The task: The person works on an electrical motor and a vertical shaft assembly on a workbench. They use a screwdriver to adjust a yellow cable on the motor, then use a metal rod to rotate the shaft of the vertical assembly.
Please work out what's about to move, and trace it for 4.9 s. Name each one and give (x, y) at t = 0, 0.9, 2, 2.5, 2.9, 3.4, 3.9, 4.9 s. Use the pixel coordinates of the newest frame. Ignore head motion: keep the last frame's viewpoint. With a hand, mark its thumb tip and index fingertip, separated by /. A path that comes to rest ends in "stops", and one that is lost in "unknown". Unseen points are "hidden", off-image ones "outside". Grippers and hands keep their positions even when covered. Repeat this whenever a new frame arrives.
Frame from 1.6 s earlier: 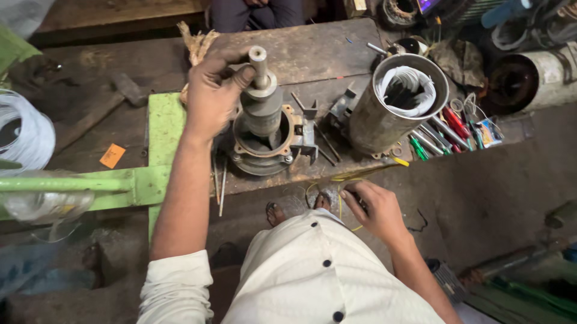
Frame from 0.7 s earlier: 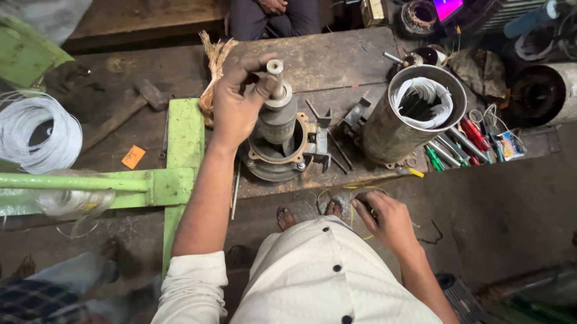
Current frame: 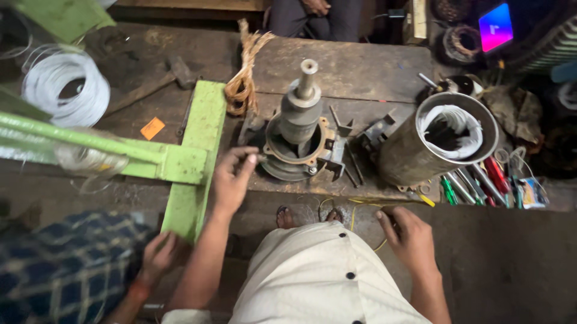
steel rotor shaft: (300, 110) (300, 110) (289, 125) (287, 121) (290, 118) stops
left hand: (254, 157)/(256, 151) (287, 198)/(271, 176) (290, 93)/(294, 71) (287, 91)/(294, 75) (290, 96)/(297, 74) (290, 87)/(298, 76) (260, 91)/(264, 78) (236, 168)/(240, 162)
right hand: (379, 216)/(386, 215) (424, 163)/(423, 162) (422, 160)/(422, 162) (426, 149)/(427, 152) (430, 145)/(432, 152) (431, 145)/(432, 152) (428, 144)/(431, 151) (426, 143)/(428, 148)

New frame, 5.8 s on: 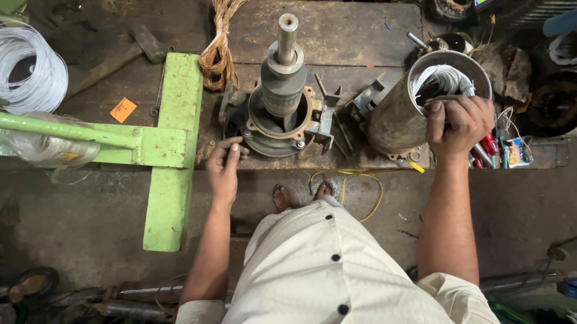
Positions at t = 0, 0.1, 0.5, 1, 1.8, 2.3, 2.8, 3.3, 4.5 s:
cylindrical metal motor housing: (424, 103) (424, 103) (424, 103) (424, 103) (424, 103) (424, 103) (424, 103) (419, 113) (422, 119)
left hand: (237, 146)/(240, 140) (238, 147)/(241, 141) (255, 144)/(257, 137) (276, 150)/(278, 143) (337, 163)/(341, 155) (395, 163)/(399, 154) (467, 151)/(471, 119) (467, 138)/(441, 126) (474, 133)/(435, 128)
right hand: (440, 102)/(437, 111) (440, 102)/(437, 111) (438, 102)/(438, 111) (435, 103)/(436, 110) (499, 139)/(477, 138) (410, 163)/(413, 158) (410, 160)/(409, 146) (407, 160)/(402, 152) (399, 168)/(406, 157)

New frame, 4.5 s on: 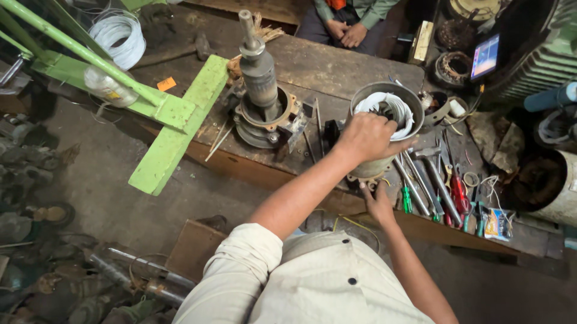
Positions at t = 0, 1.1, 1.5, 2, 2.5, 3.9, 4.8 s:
cylindrical metal motor housing: (381, 131) (376, 142) (362, 129) (362, 128) (370, 127) (367, 131) (353, 145)
left hand: (413, 142)/(384, 135) (414, 160)/(379, 150) (399, 106)/(369, 109) (398, 99)/(368, 104) (395, 82)/(373, 90) (374, 75)/(354, 94) (355, 98)/(346, 117)
right hand: (357, 176)/(374, 174) (356, 193)/(371, 190) (360, 190)/(374, 193) (363, 188)/(376, 193) (375, 193)/(388, 200) (376, 191)/(391, 192) (350, 171)/(363, 189)

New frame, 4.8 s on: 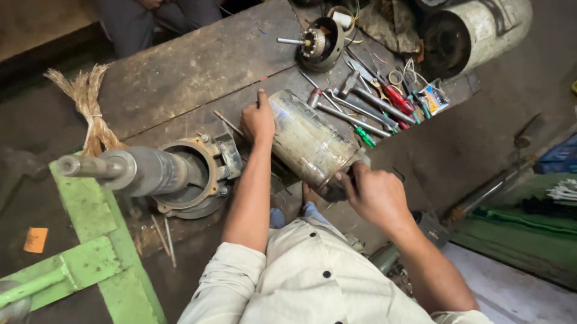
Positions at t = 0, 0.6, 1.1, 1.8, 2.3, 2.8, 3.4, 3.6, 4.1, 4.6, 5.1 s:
cylindrical metal motor housing: (308, 142) (304, 141) (309, 146) (311, 148) (309, 155) (313, 158) (306, 147) (302, 141) (301, 135) (288, 122) (296, 128)
yellow motor cable: hidden hidden hidden hidden (336, 201) (343, 202) (334, 183) (315, 162) (324, 160) (324, 134) (320, 126)
left hand: (261, 89)/(265, 109) (259, 86)/(264, 103) (276, 76)/(275, 103) (283, 72)/(279, 97) (307, 183)/(296, 168) (345, 215)/(324, 195) (350, 204)/(322, 185) (345, 187)/(306, 171) (341, 183)/(311, 164) (334, 152)/(301, 145) (310, 172)/(287, 160)
right hand: (338, 178)/(360, 182) (318, 198)/(340, 196) (323, 202)/(341, 202) (334, 192)/(348, 193) (345, 196)/(343, 194) (346, 217)/(342, 197) (342, 194)/(339, 183) (326, 174)/(320, 161) (327, 170)/(324, 158) (340, 147)/(329, 124) (368, 153)/(373, 141)

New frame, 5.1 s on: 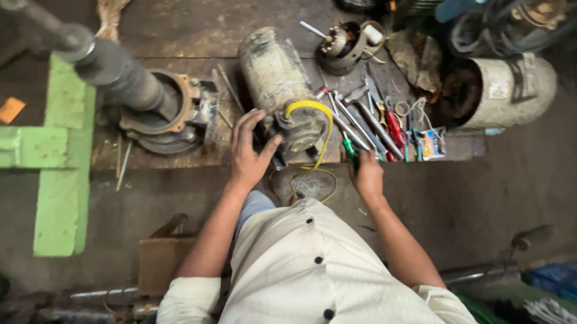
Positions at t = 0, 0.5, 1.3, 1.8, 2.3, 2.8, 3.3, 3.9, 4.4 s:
cylindrical metal motor housing: (281, 88) (268, 85) (248, 66) (248, 62) (246, 58) (228, 52) (227, 50) (243, 63) (251, 71)
green-handled screwdriver: (349, 148) (388, 165) (317, 24) (300, 10) outside outside outside outside outside
left hand: (278, 136)/(261, 114) (272, 120)/(270, 105) (262, 111)/(261, 93) (262, 110)/(263, 93) (261, 107)/(259, 94) (244, 84)/(245, 56) (256, 63)/(264, 60) (266, 83)/(269, 75) (262, 105)/(264, 92)
right hand: (347, 157)/(357, 148) (392, 167)/(402, 164) (354, 18)/outside (328, 5)/outside outside outside outside outside outside

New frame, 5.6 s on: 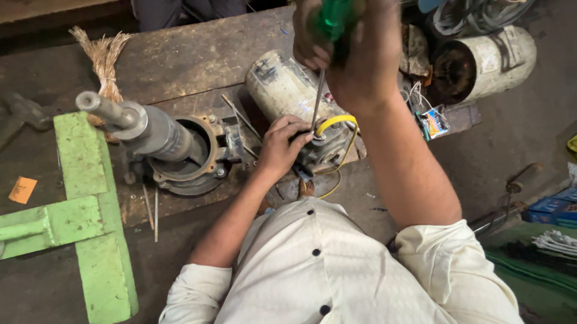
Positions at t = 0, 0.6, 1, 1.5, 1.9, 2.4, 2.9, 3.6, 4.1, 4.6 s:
cylindrical metal motor housing: (293, 101) (297, 102) (296, 104) (284, 99) (284, 96) (286, 97) (285, 91) (287, 101) (288, 102) (291, 99)
green-handled screwdriver: (331, 25) (440, 93) (355, 128) (341, 97) stops
yellow motor cable: (338, 119) (338, 119) (338, 119) (341, 119) (347, 114) (347, 113) (339, 109) (329, 121) (318, 133) hidden
left hand: (310, 137)/(308, 128) (309, 133)/(304, 130) (288, 129)/(289, 124) (346, 119)/(338, 114) (335, 117)/(331, 114) (336, 116)/(333, 115) (325, 106)/(324, 102) (308, 143)/(304, 129) (296, 135)/(302, 126) (333, 134)/(331, 126)
right hand: outside/(330, 46) (472, 91)/(478, 91) (357, 127)/(362, 119) (327, 150)/(333, 137) (325, 141)/(331, 129) (321, 141)/(330, 126) (325, 138)/(329, 125) (333, 138)/(346, 112) (337, 134)/(314, 117) (334, 141)/(330, 120)

